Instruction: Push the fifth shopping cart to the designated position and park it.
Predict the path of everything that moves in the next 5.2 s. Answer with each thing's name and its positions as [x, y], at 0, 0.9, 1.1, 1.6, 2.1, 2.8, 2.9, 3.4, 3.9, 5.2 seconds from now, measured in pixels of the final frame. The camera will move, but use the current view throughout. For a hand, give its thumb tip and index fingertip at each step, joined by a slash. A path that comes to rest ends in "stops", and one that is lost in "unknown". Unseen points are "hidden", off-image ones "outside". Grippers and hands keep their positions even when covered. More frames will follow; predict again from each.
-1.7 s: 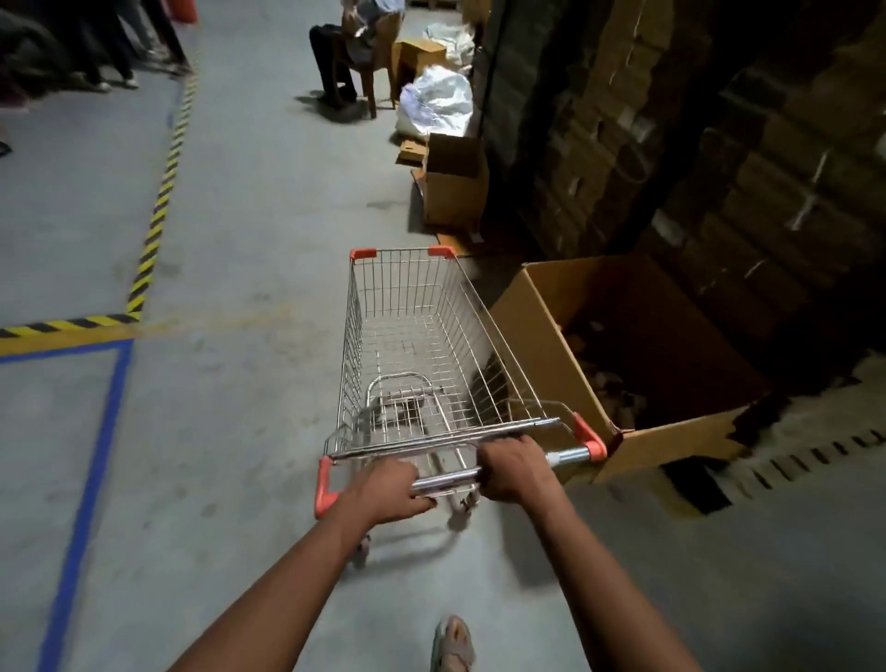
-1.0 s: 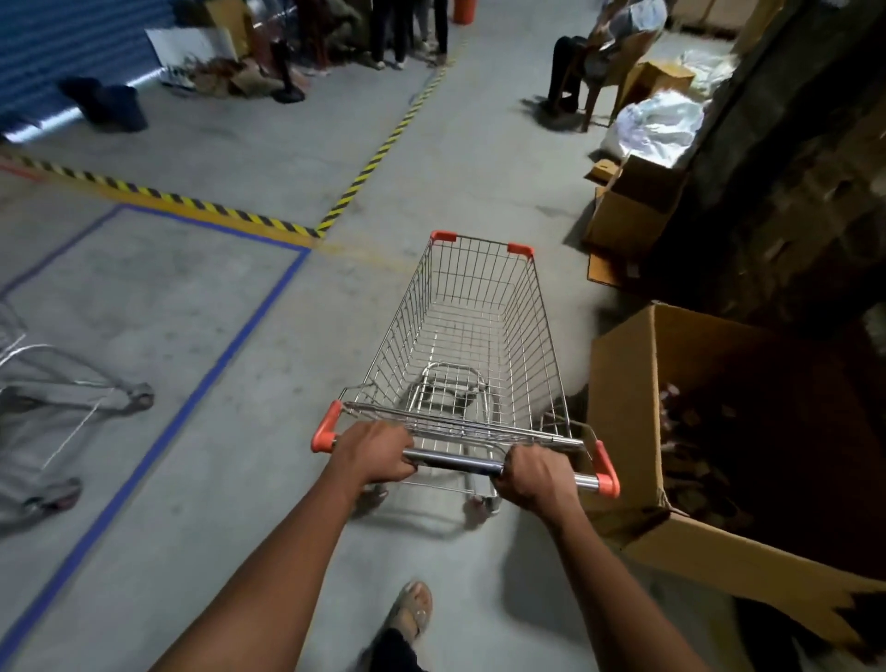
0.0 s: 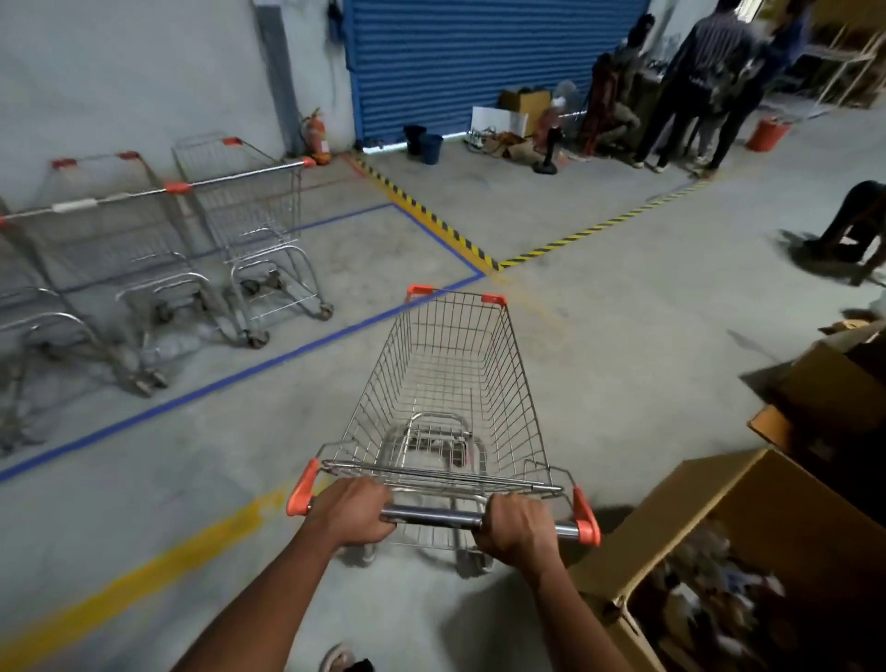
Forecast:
metal shopping cart with red corners: [446, 402] [440, 313] [442, 288] [444, 229] [426, 194] [388, 158] [384, 152] [357, 136] [345, 135] [344, 138]
left hand: [385, 521]/[379, 516] [420, 388]/[410, 389] [425, 354]/[417, 357] [442, 275]/[437, 276] [440, 228]/[434, 233] [405, 180]/[399, 186] [398, 175]/[392, 180] [370, 161]/[365, 166] [354, 158]/[350, 161] [350, 162]/[346, 165]
right hand: [479, 518]/[493, 521] [481, 376]/[500, 380] [483, 344]/[498, 347] [481, 266]/[496, 267] [471, 219]/[482, 220] [430, 175]/[436, 176] [422, 168]/[429, 171] [395, 153]/[402, 153] [380, 152]/[388, 151] [378, 156]/[384, 158]

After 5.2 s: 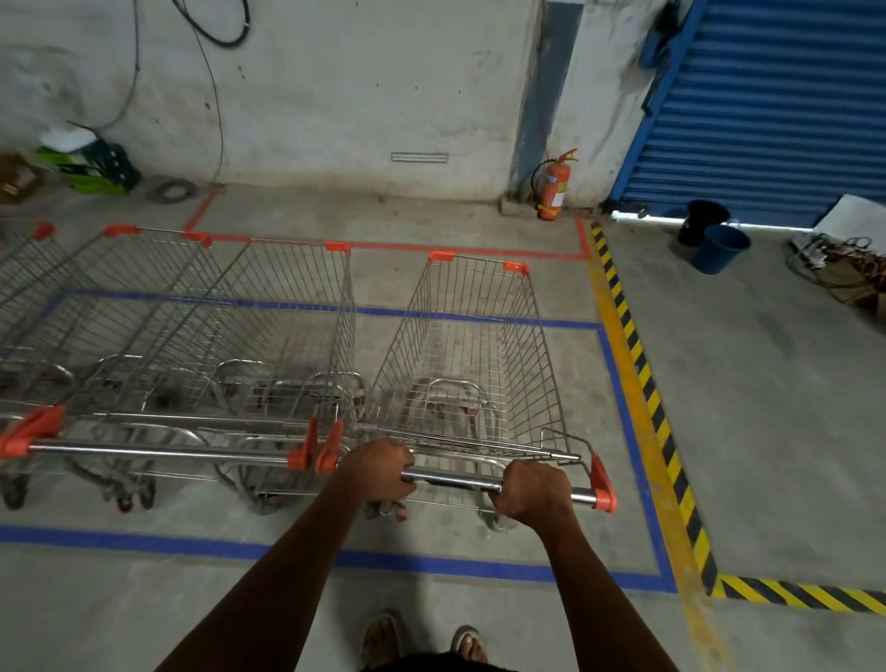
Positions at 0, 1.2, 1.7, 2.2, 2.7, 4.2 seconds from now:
metal shopping cart with red corners: [468, 367] [443, 386] [508, 354] stops
metal shopping cart with red corners: [256, 353] [272, 356] [280, 354] [293, 361] [294, 359] [465, 354]
metal shopping cart with red corners: [97, 326] [97, 326] [97, 326] [97, 326] [97, 326] [139, 346]
left hand: [411, 482]/[405, 476] [263, 485]/[252, 440] [116, 492]/[144, 447] [128, 479]/[148, 454] [126, 472]/[132, 435] outside
right hand: [492, 488]/[513, 487] [278, 472]/[287, 441] [183, 460]/[224, 451] [180, 473]/[219, 471] [145, 432]/[177, 436] outside

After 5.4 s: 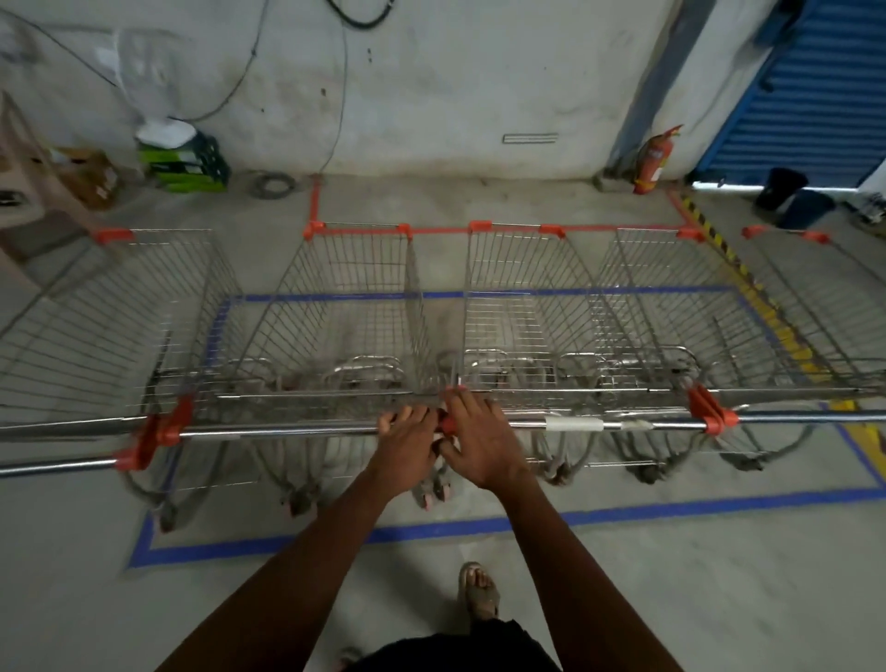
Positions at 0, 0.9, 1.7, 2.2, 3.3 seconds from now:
metal shopping cart with red corners: [339, 333] [339, 340] [311, 330] stops
metal shopping cart with red corners: [118, 333] [127, 349] [148, 350] [164, 338] [176, 338]
left hand: [439, 444]/[443, 414] [161, 475]/[146, 426] [22, 481]/[11, 487] [54, 449]/[53, 443] [67, 448]/[61, 446]
right hand: [439, 433]/[442, 395] [161, 474]/[149, 428] [7, 476]/[82, 457] [26, 451]/[94, 439] [21, 442]/[88, 445]

